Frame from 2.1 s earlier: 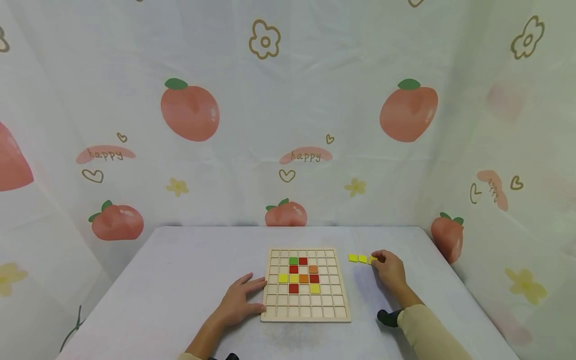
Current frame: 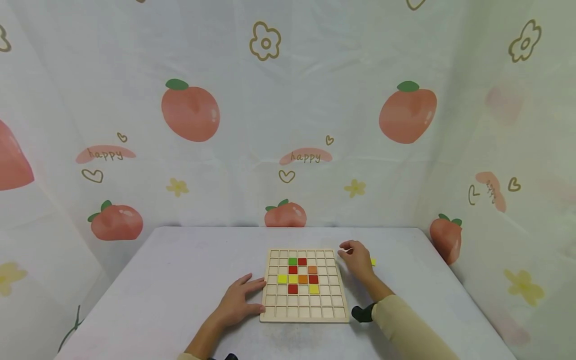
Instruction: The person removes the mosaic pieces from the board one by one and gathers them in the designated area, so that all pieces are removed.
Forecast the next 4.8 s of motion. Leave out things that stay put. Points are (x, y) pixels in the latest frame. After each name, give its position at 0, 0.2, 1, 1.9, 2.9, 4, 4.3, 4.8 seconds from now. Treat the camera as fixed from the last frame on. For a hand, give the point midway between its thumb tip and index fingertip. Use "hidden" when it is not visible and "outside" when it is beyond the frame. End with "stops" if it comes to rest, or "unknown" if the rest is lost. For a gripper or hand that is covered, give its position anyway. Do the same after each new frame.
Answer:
orange mosaic tile: (312, 270) (312, 270) (312, 270) (312, 269) (312, 269) (324, 262) (331, 259) (347, 255)
right hand: (338, 252) (332, 253) (314, 262) (310, 271) (309, 271) (323, 263) (330, 260) (346, 256)

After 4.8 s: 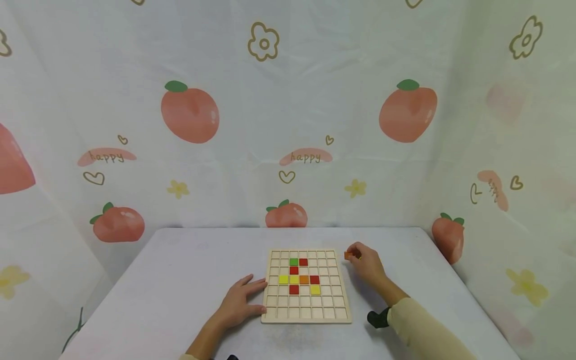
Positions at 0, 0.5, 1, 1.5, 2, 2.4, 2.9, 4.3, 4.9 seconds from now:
orange mosaic tile: (348, 255) (362, 257) (371, 259) (382, 261) stops
right hand: (347, 256) (361, 257) (372, 259) (383, 262) (384, 263) (384, 262) (383, 260) (344, 256) (327, 263)

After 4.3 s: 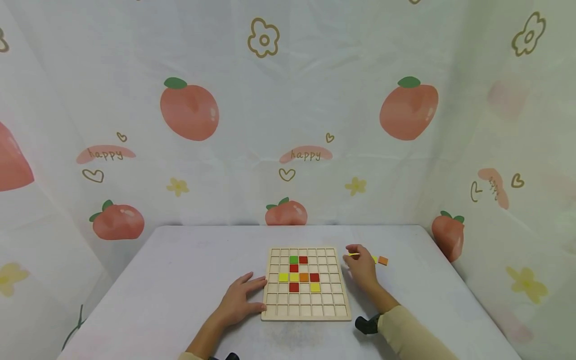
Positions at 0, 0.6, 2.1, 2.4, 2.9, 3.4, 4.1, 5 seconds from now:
red mosaic tile: (315, 278) (315, 278) (314, 276) (314, 276) (316, 275) (329, 266) (352, 264) (353, 266)
right hand: (344, 254) (327, 261) (311, 279) (311, 278) (314, 276) (327, 267) (352, 266) (354, 267)

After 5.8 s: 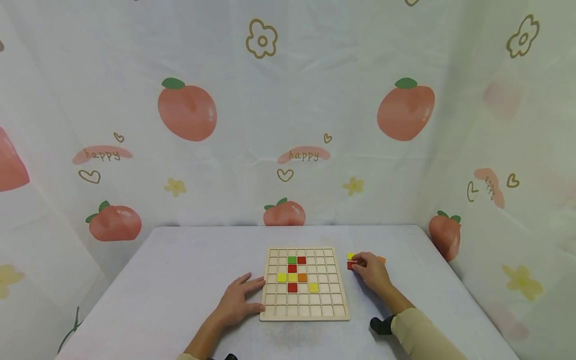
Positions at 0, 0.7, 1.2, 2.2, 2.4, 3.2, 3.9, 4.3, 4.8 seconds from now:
yellow mosaic tile: (314, 288) (314, 288) (314, 288) (314, 288) (313, 288) (312, 287) (313, 287) (320, 281) (331, 275)
right hand: (352, 265) (340, 262) (327, 269) (312, 288) (312, 289) (312, 288) (312, 288) (318, 281) (331, 275)

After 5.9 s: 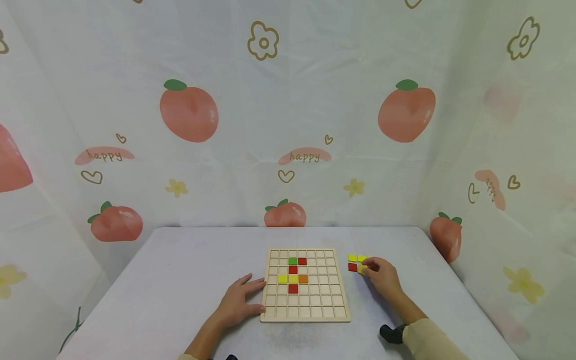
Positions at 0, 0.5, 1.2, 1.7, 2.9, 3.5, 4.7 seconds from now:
right hand: (362, 270) (363, 270) (361, 268) (356, 260) (318, 252) (304, 259) (301, 262)

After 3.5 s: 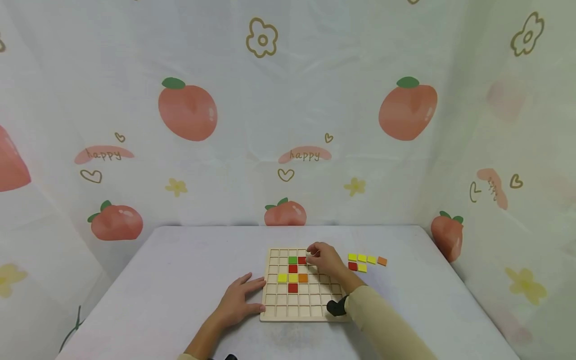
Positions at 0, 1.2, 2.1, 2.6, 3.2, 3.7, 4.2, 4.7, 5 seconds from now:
red mosaic tile: (302, 261) (302, 259) (306, 260) (324, 256) (348, 257) (367, 260) (374, 267) stops
right hand: (304, 258) (301, 261) (304, 262) (323, 256) (348, 258) (367, 262) (377, 268) stops

